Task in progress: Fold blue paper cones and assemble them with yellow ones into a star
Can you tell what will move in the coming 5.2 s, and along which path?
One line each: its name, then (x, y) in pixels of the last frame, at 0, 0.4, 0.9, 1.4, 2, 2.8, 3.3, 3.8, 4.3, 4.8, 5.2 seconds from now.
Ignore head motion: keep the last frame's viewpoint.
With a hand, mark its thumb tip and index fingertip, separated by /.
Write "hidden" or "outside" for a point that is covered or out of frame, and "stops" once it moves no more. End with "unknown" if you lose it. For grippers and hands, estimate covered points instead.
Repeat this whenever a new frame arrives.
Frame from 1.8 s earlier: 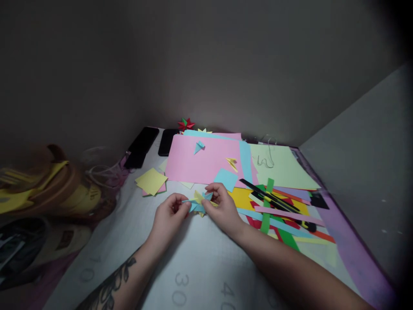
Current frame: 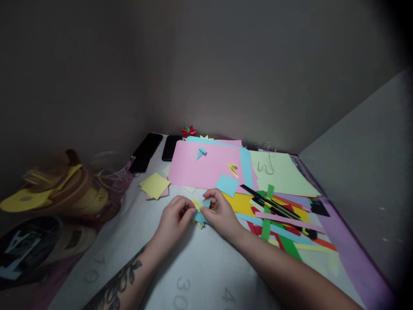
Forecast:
left hand: (193, 208)/(194, 212) (192, 208)/(193, 212) (192, 207)/(191, 207) (195, 209)/(191, 204) (192, 208)/(196, 207) (190, 206)/(192, 208) (194, 208)/(195, 204) (192, 206)/(192, 210) (190, 204)/(186, 211) (192, 204)/(189, 210) (195, 206)/(189, 206)

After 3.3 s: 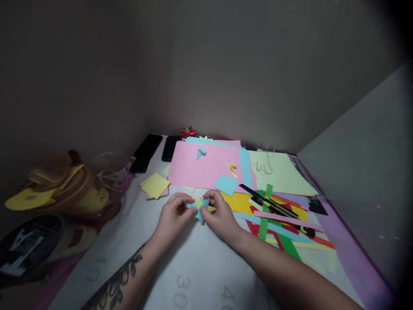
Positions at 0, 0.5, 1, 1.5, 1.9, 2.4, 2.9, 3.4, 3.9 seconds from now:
left hand: (193, 207)/(194, 203) (191, 205)/(191, 210) (190, 204)/(185, 211) (192, 203)/(188, 209) (194, 205)/(188, 205) (195, 211)/(187, 198) (200, 209)/(191, 194) (234, 158)/(232, 160) (236, 164)/(232, 163)

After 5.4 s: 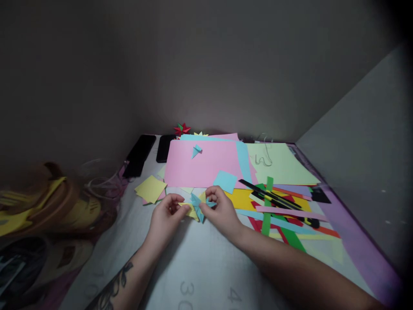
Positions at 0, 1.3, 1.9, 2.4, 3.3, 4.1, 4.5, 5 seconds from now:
left hand: (189, 205)/(183, 201) (192, 209)/(187, 207) (190, 208)/(190, 210) (188, 207)/(188, 210) (190, 208)/(190, 208) (187, 209)/(187, 213) (186, 208)/(193, 207) (193, 208)/(192, 206)

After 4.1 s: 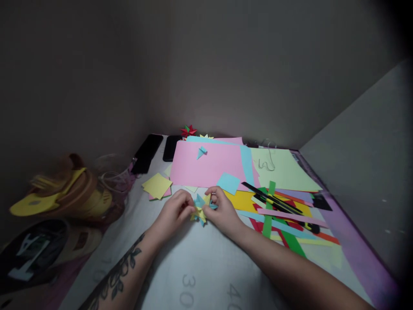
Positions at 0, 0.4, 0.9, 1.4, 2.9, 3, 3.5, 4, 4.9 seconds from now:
blue folded paper cone: (202, 152) (202, 152) (202, 152) (202, 152) (202, 152) (202, 152) (197, 159) (191, 171) (199, 207)
left hand: (192, 206)/(192, 210) (191, 205)/(198, 204) (197, 205)/(197, 203) (194, 199)/(191, 209) (182, 182)/(179, 181) (189, 172)/(186, 171) (206, 140)/(202, 138) (197, 168)/(195, 169) (195, 203)/(192, 203)
right hand: (205, 208)/(206, 196) (205, 207)/(206, 196) (206, 206)/(206, 197) (204, 206)/(206, 195) (203, 206)/(205, 195) (202, 207)/(204, 196) (201, 211)/(199, 199) (207, 198)/(209, 189) (209, 200)/(214, 195)

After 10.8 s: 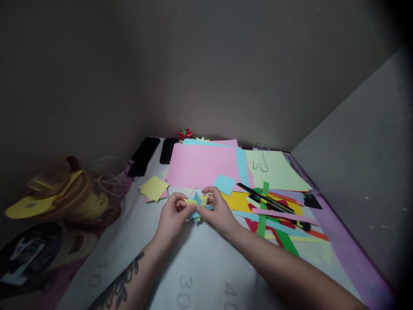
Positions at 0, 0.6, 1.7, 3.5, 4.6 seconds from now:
blue and yellow paper star: (197, 207) (197, 207) (190, 204) (203, 199) (198, 198)
right hand: (198, 207)/(204, 194) (198, 210)/(202, 198) (198, 207)/(204, 195) (207, 197)/(211, 187) (204, 198)/(205, 193)

